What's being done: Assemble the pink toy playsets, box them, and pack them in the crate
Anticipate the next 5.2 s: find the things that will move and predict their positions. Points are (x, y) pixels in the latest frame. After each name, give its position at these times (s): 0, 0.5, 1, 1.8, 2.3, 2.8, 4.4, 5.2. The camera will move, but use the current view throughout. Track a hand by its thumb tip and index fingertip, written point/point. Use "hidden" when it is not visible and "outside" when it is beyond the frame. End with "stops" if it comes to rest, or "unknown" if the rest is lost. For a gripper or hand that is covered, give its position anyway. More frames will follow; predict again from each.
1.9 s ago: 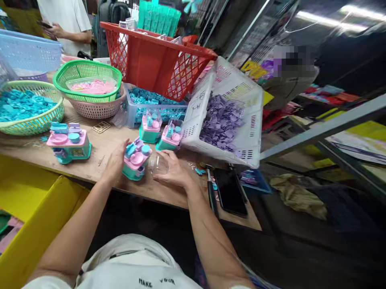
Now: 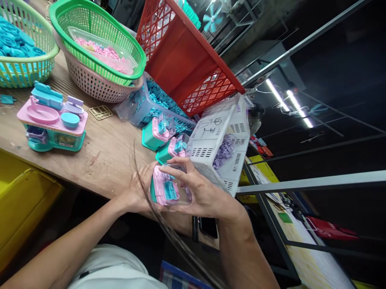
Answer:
pink and teal toy playset: (163, 186) (165, 188) (164, 187) (165, 188) (159, 185) (144, 131) (141, 128) (141, 128)
pink and teal toy playset: (53, 122) (53, 122) (53, 122) (53, 122) (53, 122) (53, 122) (145, 171) (133, 155)
clear plastic cover: (176, 185) (178, 186) (174, 184) (178, 186) (170, 185) (149, 123) (147, 119) (147, 119)
left hand: (167, 208)/(161, 162) (169, 209)/(165, 166) (168, 208)/(164, 166) (169, 209)/(166, 167) (165, 199)/(163, 165) (146, 149)/(137, 119) (162, 180)/(142, 137) (146, 163)/(123, 138)
right hand: (166, 210)/(157, 169) (169, 209)/(159, 170) (169, 212)/(152, 170) (169, 208)/(158, 168) (167, 205)/(156, 164) (136, 134)/(155, 101) unknown

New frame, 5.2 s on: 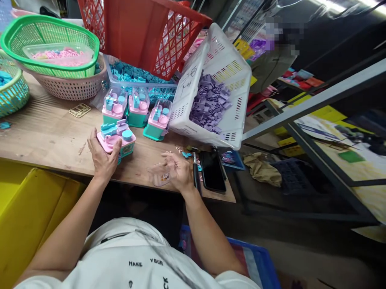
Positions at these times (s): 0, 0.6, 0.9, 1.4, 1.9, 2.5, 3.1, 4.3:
pink and teal toy playset: (117, 140) (121, 145) (132, 153) (156, 159) (157, 162) stops
clear plastic cover: (162, 173) (151, 157) (154, 156) (154, 151) (151, 155) stops
left hand: (120, 141)/(96, 128) (132, 158)/(103, 137) (135, 165)/(114, 134) (160, 177)/(140, 137) (165, 180)/(142, 140) (163, 180)/(143, 141) (164, 180)/(144, 144) (165, 177)/(149, 144)
right hand: (168, 156)/(163, 156) (165, 149)/(166, 139) (146, 169)/(151, 143) (154, 173)/(141, 141) (149, 179)/(132, 148) (152, 177)/(138, 151) (154, 177)/(137, 151) (152, 177)/(132, 152)

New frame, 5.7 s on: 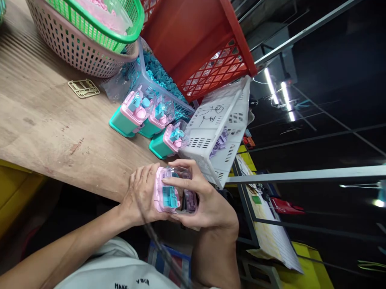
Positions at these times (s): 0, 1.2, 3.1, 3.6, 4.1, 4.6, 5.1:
pink and teal toy playset: (130, 113) (130, 113) hidden hidden hidden (180, 232) (187, 248)
pink and teal toy playset: (168, 191) (159, 166) hidden hidden outside outside outside
clear plastic cover: (138, 104) (138, 104) hidden hidden hidden (182, 231) (190, 245)
clear plastic cover: (182, 191) (163, 160) hidden hidden outside outside outside
left hand: (174, 214)/(164, 167) (155, 189)/(147, 140) unknown
right hand: (169, 214)/(162, 182) (151, 176)/(172, 141) unknown

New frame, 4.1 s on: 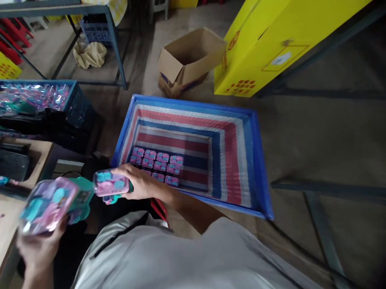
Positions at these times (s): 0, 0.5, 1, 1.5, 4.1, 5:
pink and teal toy playset: hidden (80, 183) (87, 174) (98, 134) hidden (153, 140)
pink and teal toy playset: (112, 185) (106, 199) (130, 197) (151, 154) (140, 133) (140, 133)
clear plastic cover: hidden (78, 180) (84, 171) (95, 131) hidden (153, 138)
clear plastic cover: (110, 181) (106, 197) (130, 199) (158, 150) (140, 133) (140, 133)
right hand: (119, 197)/(110, 174) (116, 192)/(98, 193) (110, 185)/(112, 188) (152, 152)/(150, 142) (136, 133)/(136, 126) (155, 145)/(157, 138)

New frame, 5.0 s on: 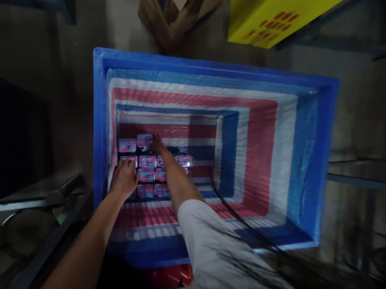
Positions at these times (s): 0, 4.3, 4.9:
pink and teal toy playset: hidden (198, 160) (166, 144)
right hand: (149, 149)/(149, 134) (192, 169)/(204, 146) (168, 151)/(173, 137)

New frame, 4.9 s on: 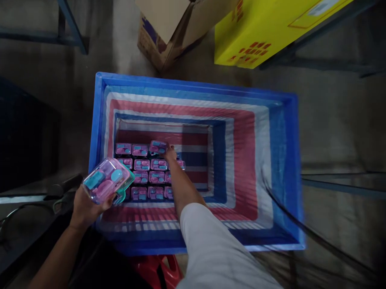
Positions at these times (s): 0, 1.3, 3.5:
pink and teal toy playset: (109, 181) (124, 185) (174, 151)
left hand: (114, 194)/(104, 181) (126, 198)/(115, 167) (108, 167)/(90, 148)
right hand: (161, 155)/(166, 143) (134, 203)/(122, 166) (170, 151)/(182, 146)

